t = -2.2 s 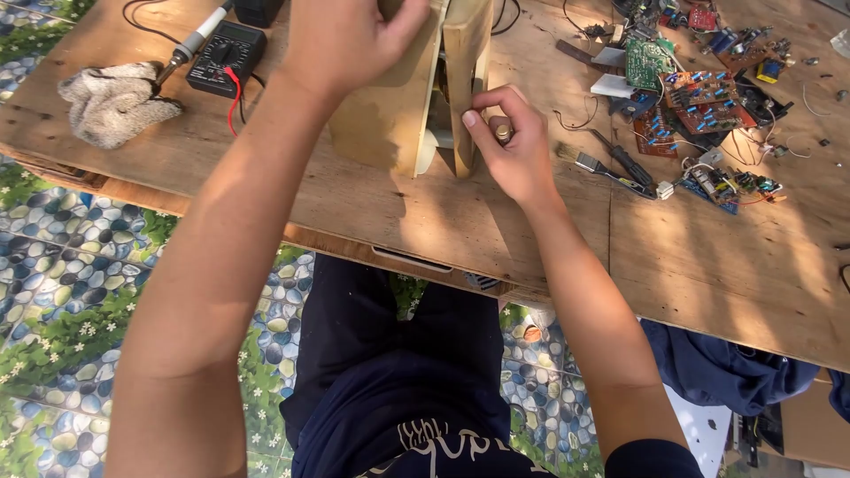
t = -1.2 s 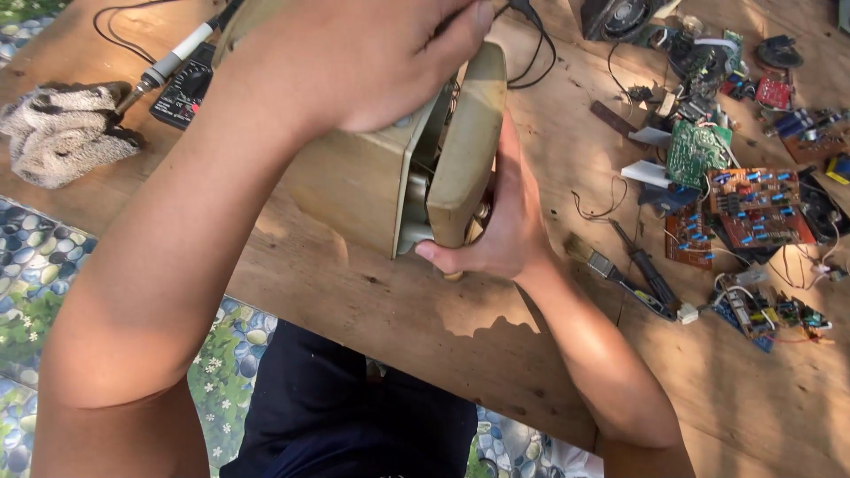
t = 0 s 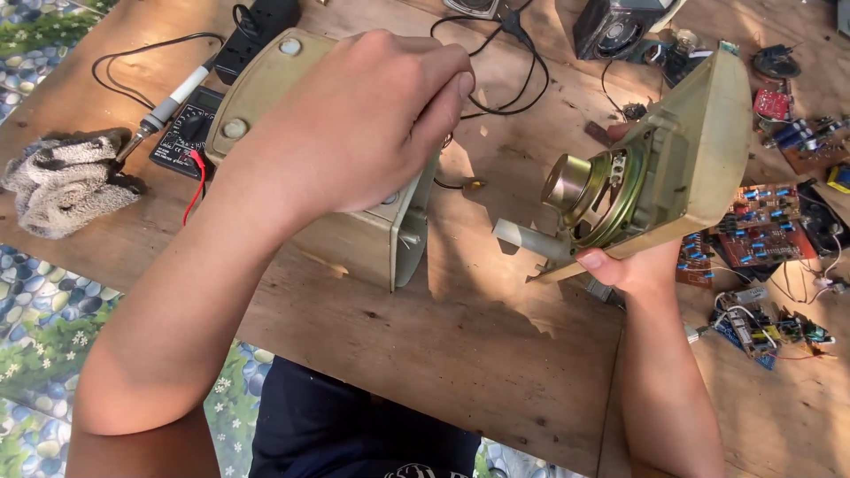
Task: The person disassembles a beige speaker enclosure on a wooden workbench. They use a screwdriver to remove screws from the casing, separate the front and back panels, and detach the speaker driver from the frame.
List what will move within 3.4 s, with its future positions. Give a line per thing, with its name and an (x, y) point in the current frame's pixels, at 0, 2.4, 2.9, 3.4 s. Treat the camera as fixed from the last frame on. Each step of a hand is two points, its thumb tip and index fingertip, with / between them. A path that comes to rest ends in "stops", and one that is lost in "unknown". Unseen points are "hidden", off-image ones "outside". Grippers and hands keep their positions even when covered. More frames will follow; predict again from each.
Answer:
beige front panel with speaker driver: (644, 179) (438, 183) (493, 179) (644, 154)
right hand: (584, 245)/(635, 139) (384, 268)/(439, 147) (473, 253)/(508, 132) (594, 211)/(619, 100)

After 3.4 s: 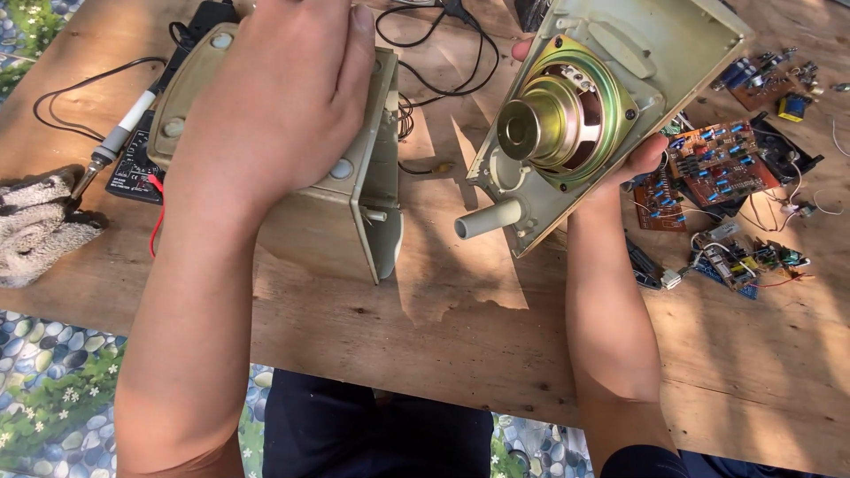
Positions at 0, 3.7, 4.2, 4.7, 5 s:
beige speaker enclosure shell: (299, 166) hidden (316, 199) (342, 193) (351, 211)
beige front panel with speaker driver: (598, 106) (478, 130) stops
clear-handled tester screwdriver: hidden (471, 194) (370, 223) (433, 201) (613, 207)
right hand: (560, 167)/(567, 60) (409, 181)/(428, 172) (320, 293)/(416, 127) (378, 227)/(433, 105) (436, 232)/(396, 133)

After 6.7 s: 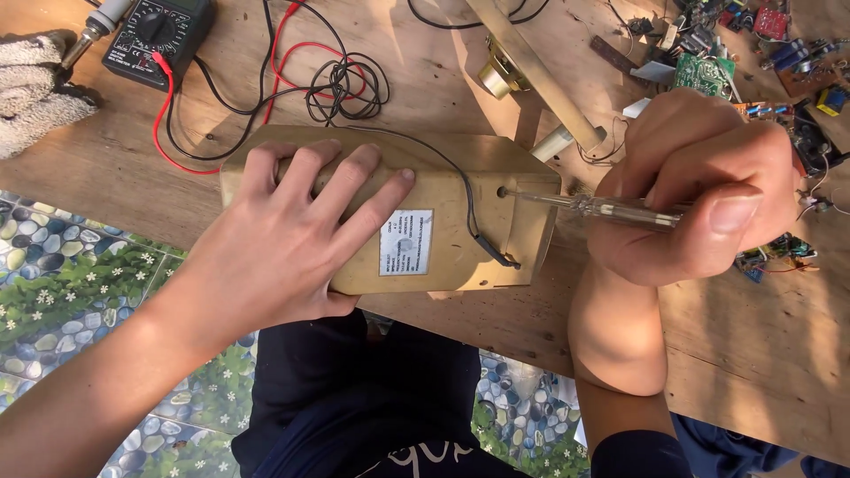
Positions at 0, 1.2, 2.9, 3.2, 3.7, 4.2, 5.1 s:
beige speaker enclosure shell: (392, 215) (381, 136) (400, 141) (404, 158) (392, 159) (376, 143) (359, 25)
clear-handled tester screwdriver: (604, 208) (508, 74) hidden (570, 202) (510, 205) (511, 225) (511, 225)
left hand: (347, 304)/(397, 171) (358, 198)/(396, 60) (362, 199)/(401, 64) (358, 229)/(390, 82) (320, 230)/(274, 14) (270, 165)/(313, 96) (315, 74)/outside
right hand: (722, 189)/(652, 194) (484, 28)/(554, 46) (728, 48)/(713, 80) (592, 209)/(601, 213) (555, 243)/(589, 206) (505, 176)/(478, 157) (428, 61)/(447, 9)

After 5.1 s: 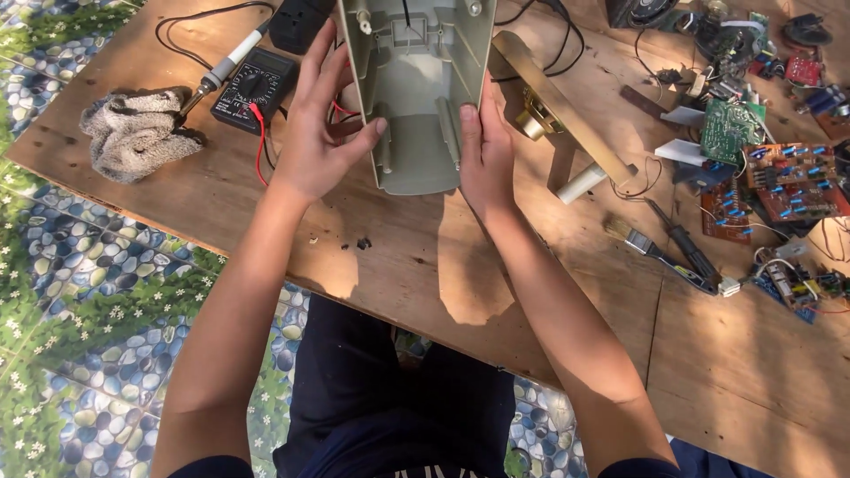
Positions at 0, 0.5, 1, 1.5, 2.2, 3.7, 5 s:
beige speaker enclosure shell: (418, 80) (319, 83) (416, 67) (423, 39) (416, 48) stops
beige front panel with speaker driver: (558, 109) (558, 109) (553, 107) (604, 91) (540, 97) (498, 142) (491, 154)
left hand: (381, 118)/(356, 41) (328, 139)/(302, 187) (375, 80)/(356, 90) (388, 25)/(361, 49) (546, 128)/(513, 69) (458, 93)/(452, 103) (449, 89)/(435, 122)
right hand: (473, 107)/(489, 66) (505, 118)/(527, 65) (582, 146)/(617, 143) (678, 128)/(677, 134) (612, 172)/(608, 171) (529, 184)/(529, 204) (535, 192)/(542, 214)

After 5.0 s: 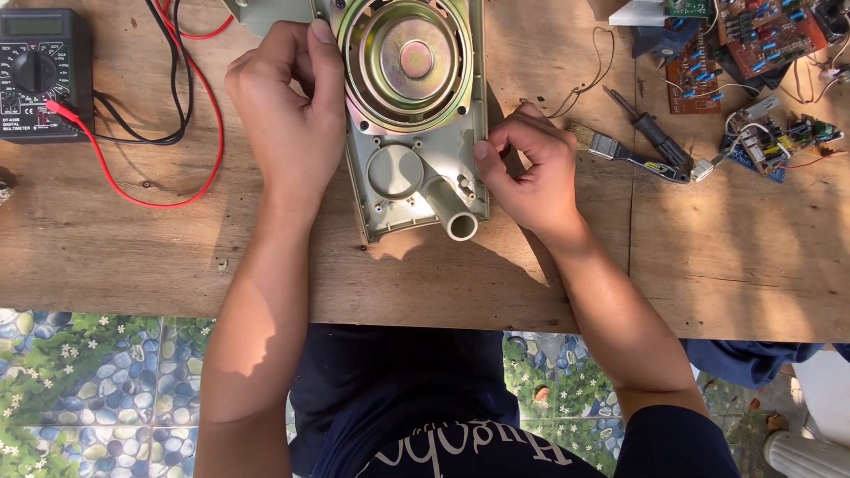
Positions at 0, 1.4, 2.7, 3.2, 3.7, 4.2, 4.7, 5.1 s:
beige front panel with speaker driver: (414, 80) (421, 59) outside outside outside outside outside outside
left hand: (319, 25)/(319, 80) (319, 77)/(326, 83) outside outside outside outside outside/(367, 473) (332, 475)/(359, 459)
right hand: (480, 139)/(495, 164) (432, 268)/(482, 270) outside unknown

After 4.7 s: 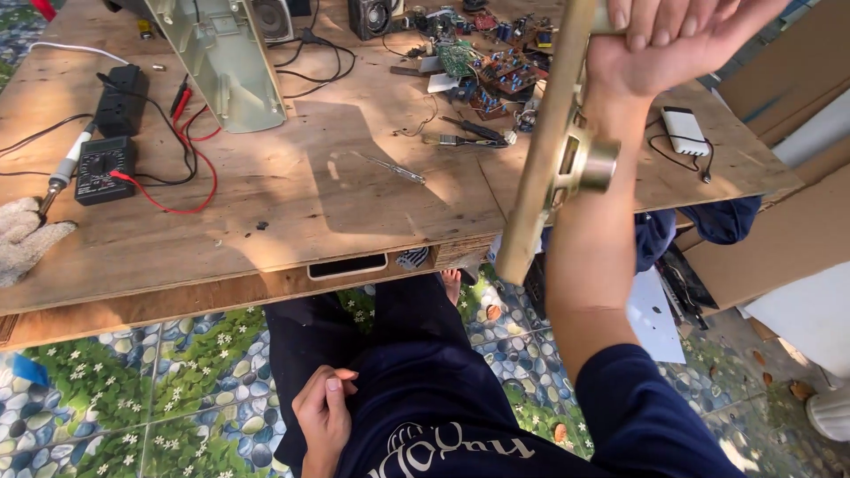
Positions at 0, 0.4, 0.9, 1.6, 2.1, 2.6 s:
beige front panel with speaker driver: (589, 152) (617, 218) (630, 211) (463, 197) (402, 163) (304, 144)
left hand: (331, 379)/(355, 377) (325, 380)/(348, 379) (327, 381)/(351, 379) (427, 253)/(479, 267) (393, 184)/(397, 195) (312, 106)/(265, 143)

